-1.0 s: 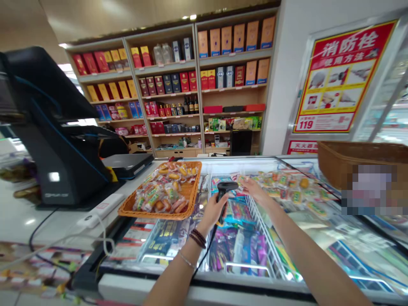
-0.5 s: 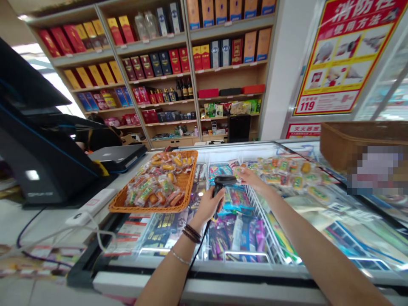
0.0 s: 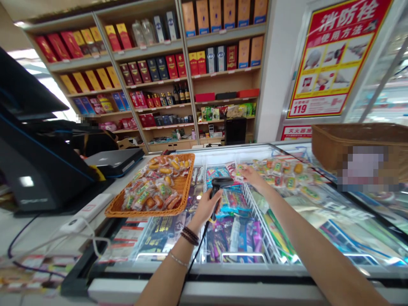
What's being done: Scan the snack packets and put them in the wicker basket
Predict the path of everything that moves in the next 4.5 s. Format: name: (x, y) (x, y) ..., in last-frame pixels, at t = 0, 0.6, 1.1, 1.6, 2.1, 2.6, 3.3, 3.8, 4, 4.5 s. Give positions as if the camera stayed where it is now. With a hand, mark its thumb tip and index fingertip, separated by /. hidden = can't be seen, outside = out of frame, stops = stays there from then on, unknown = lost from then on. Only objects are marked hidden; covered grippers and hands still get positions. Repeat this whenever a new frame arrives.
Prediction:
black handheld barcode scanner: (218, 188) (212, 173) (133, 181) (140, 190) (140, 190) (167, 179) (221, 183) stops
clear-wrapped orange snack packet: hidden hidden hidden (166, 186) (171, 182) (200, 170) (237, 172) (238, 174) (238, 174) (240, 178)
left hand: (224, 188)/(219, 198) (220, 169)/(217, 182) (138, 172)/(140, 188) (147, 184)/(143, 199) (146, 184)/(143, 200) (174, 177)/(172, 191) (228, 183)/(223, 192) (231, 185)/(224, 195) stops

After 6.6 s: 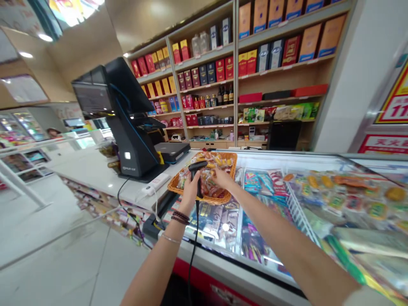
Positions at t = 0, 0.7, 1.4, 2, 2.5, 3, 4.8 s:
black handheld barcode scanner: (196, 171) (218, 171) (258, 181) (264, 185) (266, 186) (274, 173) (204, 173)
clear-wrapped brown snack packet: (213, 173) (253, 176) (283, 176) (285, 181) (286, 180) (331, 177) hidden
left hand: (201, 167)/(198, 179) (225, 170)/(221, 182) (268, 181)/(261, 192) (273, 187)/(263, 196) (276, 189)/(265, 198) (286, 173)/(274, 184) (210, 172)/(205, 183)
right hand: (212, 178)/(211, 173) (247, 170)/(250, 173) (273, 179)/(273, 178) (268, 179)/(272, 179) (266, 181)/(272, 181) (318, 173)/(329, 173) (247, 175)/(242, 172)

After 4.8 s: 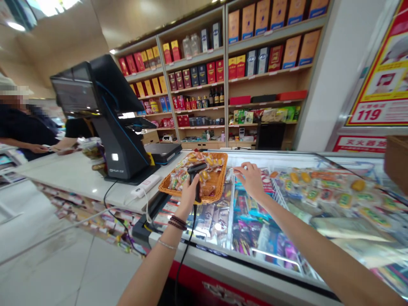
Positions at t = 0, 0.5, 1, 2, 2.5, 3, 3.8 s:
black handheld barcode scanner: (196, 173) (237, 173) (241, 176) (253, 181) (255, 182) (257, 182) (258, 184)
clear-wrapped reddish snack packet: (238, 172) (267, 177) (269, 175) (271, 178) stops
left hand: (201, 171)/(197, 182) (246, 171)/(238, 183) (249, 175)/(243, 185) (262, 183)/(252, 192) (264, 185)/(254, 193) (265, 187)/(255, 194) (264, 191)/(256, 197)
right hand: (237, 174)/(232, 171) (257, 182)/(261, 182) (258, 176)/(264, 183) (259, 181)/(267, 183) (260, 180)/(267, 183) (260, 181)/(262, 178) (259, 179)/(261, 179)

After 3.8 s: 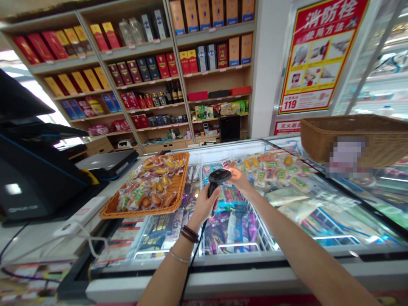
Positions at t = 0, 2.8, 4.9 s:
black handheld barcode scanner: (217, 180) (140, 188) (217, 179)
left hand: (222, 186)/(217, 193) (146, 183)/(146, 197) (222, 181)/(218, 190)
right hand: (219, 174)/(223, 173) (165, 177)/(171, 175) unknown

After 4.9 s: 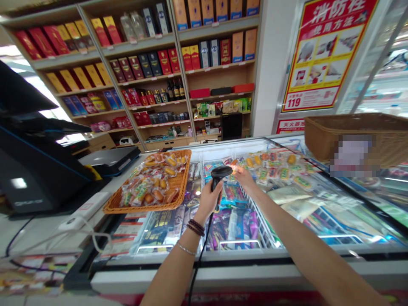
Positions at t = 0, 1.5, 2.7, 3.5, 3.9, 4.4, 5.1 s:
black handheld barcode scanner: (219, 177) (220, 178) (116, 188) (181, 172) (213, 172) (216, 176) (214, 177)
clear-wrapped brown snack packet: hidden hidden (148, 186) (220, 167) (231, 168) stops
left hand: (224, 179)/(220, 187) (227, 181)/(221, 189) (121, 182)/(128, 197) (189, 170)/(189, 183) (221, 170)/(218, 182) (222, 177)/(218, 187) (222, 178)/(216, 188)

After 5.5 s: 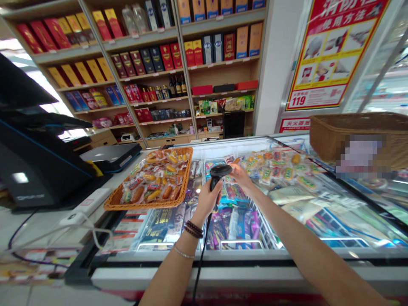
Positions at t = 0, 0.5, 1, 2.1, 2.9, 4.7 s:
black handheld barcode scanner: (218, 175) (218, 176) (217, 176) (125, 178) (149, 175) (219, 176)
clear-wrapped reddish snack packet: hidden hidden hidden (165, 172) (197, 165) (235, 168)
left hand: (225, 178)/(219, 188) (226, 179)/(219, 188) (225, 178)/(218, 188) (129, 174)/(135, 188) (154, 173)/(157, 185) (225, 179)/(222, 189)
right hand: (222, 170)/(226, 168) (221, 171)/(225, 168) (222, 171)/(226, 167) (166, 174)/(161, 172) (192, 171)/(198, 164) (225, 167)/(227, 167)

